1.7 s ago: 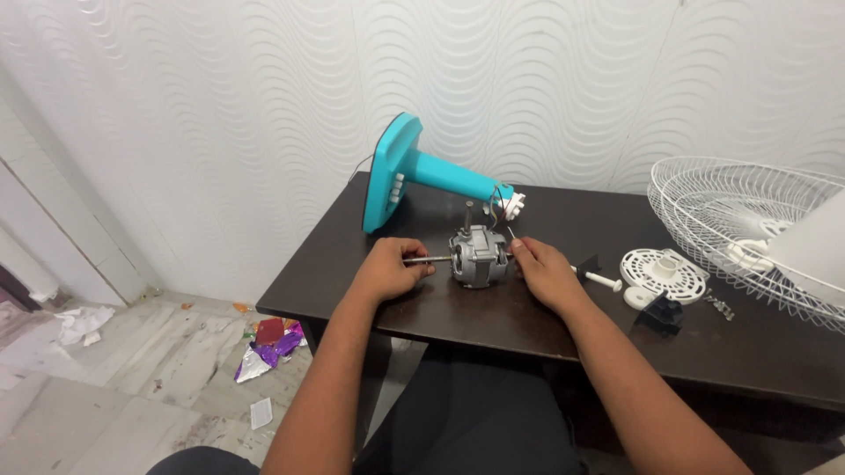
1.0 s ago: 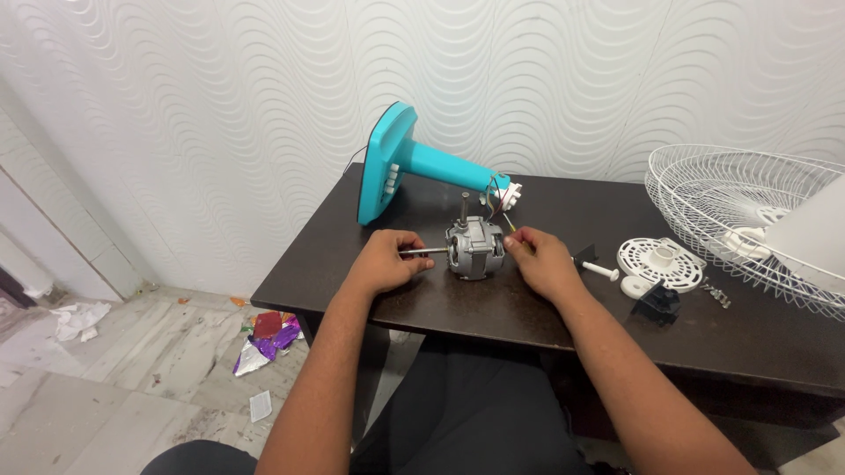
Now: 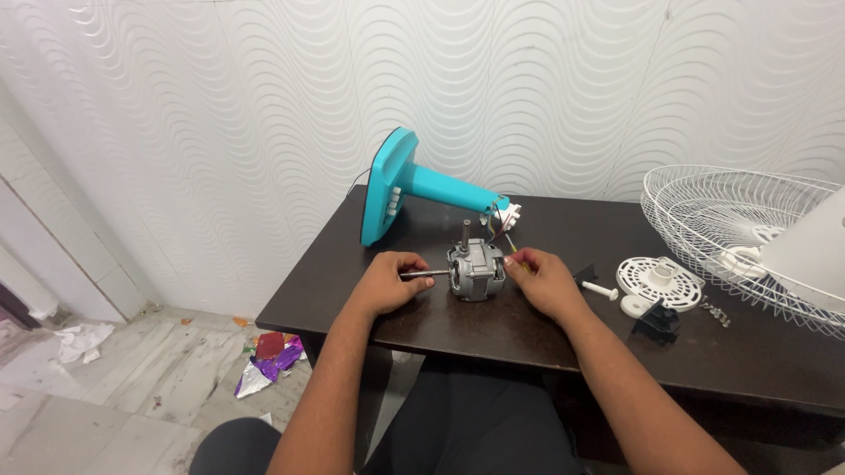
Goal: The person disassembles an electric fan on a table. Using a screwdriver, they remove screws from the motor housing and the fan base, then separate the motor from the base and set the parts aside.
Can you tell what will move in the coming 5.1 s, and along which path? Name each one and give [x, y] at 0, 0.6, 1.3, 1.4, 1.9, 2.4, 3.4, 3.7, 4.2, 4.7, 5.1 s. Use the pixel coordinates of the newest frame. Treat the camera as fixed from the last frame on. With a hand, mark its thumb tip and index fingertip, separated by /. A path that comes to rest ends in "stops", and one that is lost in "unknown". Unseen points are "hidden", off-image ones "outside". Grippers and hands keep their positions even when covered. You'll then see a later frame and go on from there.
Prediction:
silver fan motor: [475, 269] [476, 271] [473, 267] [475, 266] [475, 261] [501, 246] [567, 222] [564, 216] [557, 221] stops
turquoise fan base with black underside: [401, 182] [401, 182] [401, 182] [401, 182] [401, 182] [401, 182] [401, 182] [401, 182] [401, 182] [406, 191] [383, 200]
yellow screwdriver: [518, 255] [521, 263] [520, 261] [519, 261] [544, 230] [536, 232] [590, 231] [591, 228] [579, 233] [506, 259] [500, 258]
left hand: [431, 281]/[425, 275] [433, 285]/[427, 279] [441, 279]/[434, 275] [440, 276]/[434, 274] [447, 268]/[441, 267] [491, 249]/[480, 246] [564, 225]/[549, 225] [567, 219]/[544, 207] [480, 209]/[475, 191] [395, 236]/[371, 208] [393, 253]/[357, 211]
right hand: [506, 264]/[511, 268] [506, 267]/[509, 269] [507, 267]/[507, 262] [507, 264]/[506, 257] [516, 248]/[524, 223] [510, 254]/[516, 225] [538, 250]/[574, 218] [536, 252]/[577, 215] [543, 248]/[572, 215] [495, 268]/[494, 268] [494, 264]/[489, 275]

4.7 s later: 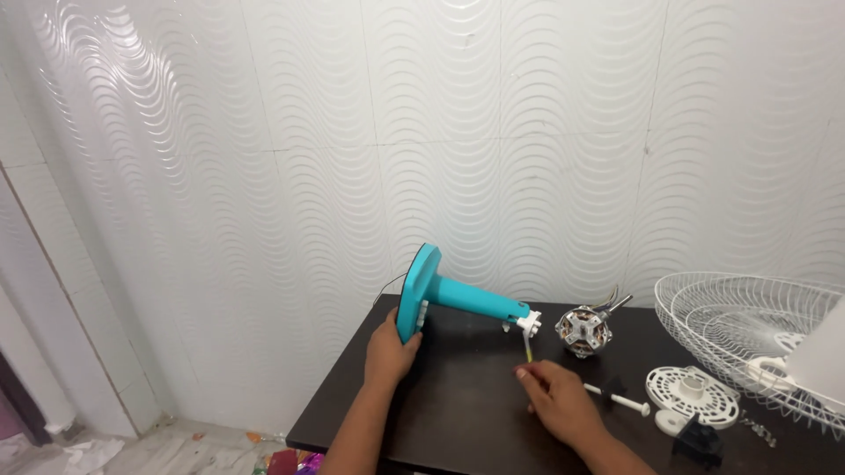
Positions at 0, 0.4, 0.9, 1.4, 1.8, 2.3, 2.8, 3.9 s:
turquoise fan base with black underside: [429, 290] [409, 300] [437, 311] [468, 337] [467, 335] [438, 313] [440, 306] [447, 305]
yellow screwdriver: [531, 362] [525, 361] [524, 361] [537, 347] [537, 347] [518, 351] [484, 391] [486, 394]
small silver screw: hidden hidden hidden hidden [438, 410] [438, 393] [447, 383] [451, 385]
left hand: [419, 335]/[396, 306] [417, 353]/[385, 312] [452, 370]/[461, 328] [499, 419]/[483, 354] [441, 331]/[407, 320] [441, 333]/[410, 323] [450, 352]/[429, 331] [456, 354]/[434, 333]
right hand: [520, 371]/[518, 371] [518, 367]/[513, 378] [538, 355]/[510, 361] [520, 361]/[517, 360] [513, 363]/[527, 351] [517, 363]/[524, 338] [492, 392]/[490, 397] [490, 392]/[490, 391]

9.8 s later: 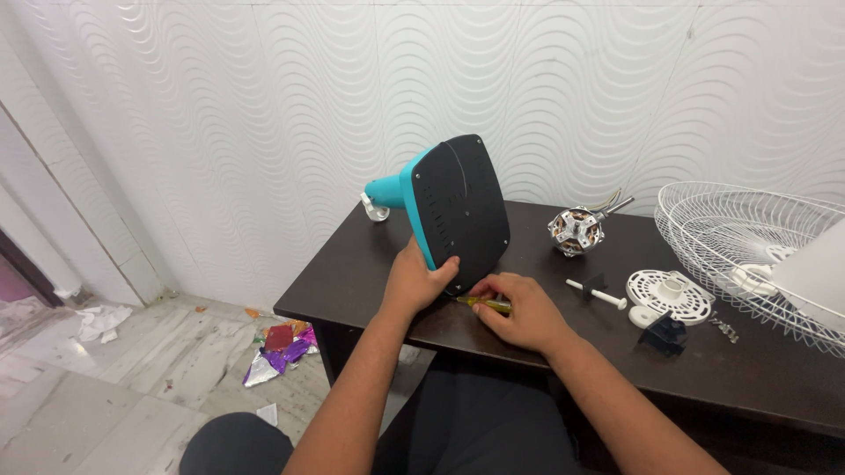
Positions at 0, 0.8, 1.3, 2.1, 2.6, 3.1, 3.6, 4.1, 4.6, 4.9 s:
turquoise fan base with black underside: [452, 212] [457, 212] [464, 213] [468, 214] stops
small silver screw: [458, 288] [464, 290] [476, 293] [478, 292] [477, 291] [478, 295] [479, 296] [485, 293] [481, 285] [492, 273]
left hand: [455, 260]/[436, 232] [464, 264]/[438, 235] [475, 276]/[446, 242] [477, 276]/[450, 240] [476, 277]/[451, 244] [475, 278]/[450, 247] stops
right hand: [477, 308]/[476, 295] [476, 304]/[478, 296] [478, 297]/[487, 292] [480, 294]/[491, 292] [479, 297]/[488, 293] [480, 300]/[487, 293] [479, 301]/[485, 294] [487, 298]/[492, 291] [485, 290]/[484, 281] [496, 279]/[490, 269]

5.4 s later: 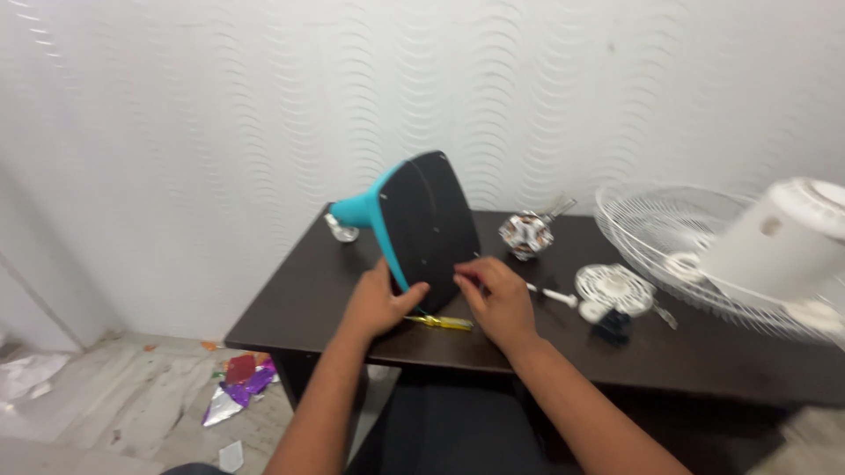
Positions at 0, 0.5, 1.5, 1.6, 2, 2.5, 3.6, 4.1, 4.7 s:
turquoise fan base with black underside: [421, 227] [420, 227] [418, 224] [418, 224] [419, 224] [417, 227] [412, 224] [389, 225] [391, 224]
yellow screwdriver: [438, 321] [438, 321] [438, 321] [438, 321] [438, 321] [438, 321] [438, 321] [426, 301] [458, 283]
small silver screw: [456, 272] [681, 326] [691, 319] [689, 318] [682, 318] [678, 319] hidden hidden hidden
left hand: [424, 286]/[403, 261] [424, 286]/[402, 260] [423, 285]/[402, 261] [422, 285]/[402, 260] [423, 286]/[401, 263] [422, 287]/[401, 263] [400, 270]/[376, 240] [362, 246]/[334, 235] [359, 262]/[334, 232]
right hand: [457, 276]/[459, 266] [685, 327]/[698, 325] [703, 335]/[699, 325] [704, 338]/[694, 323] [701, 338]/[689, 321] [700, 338]/[690, 322] [526, 324]/[523, 319] [434, 308]/[438, 305] [456, 285]/[462, 278]

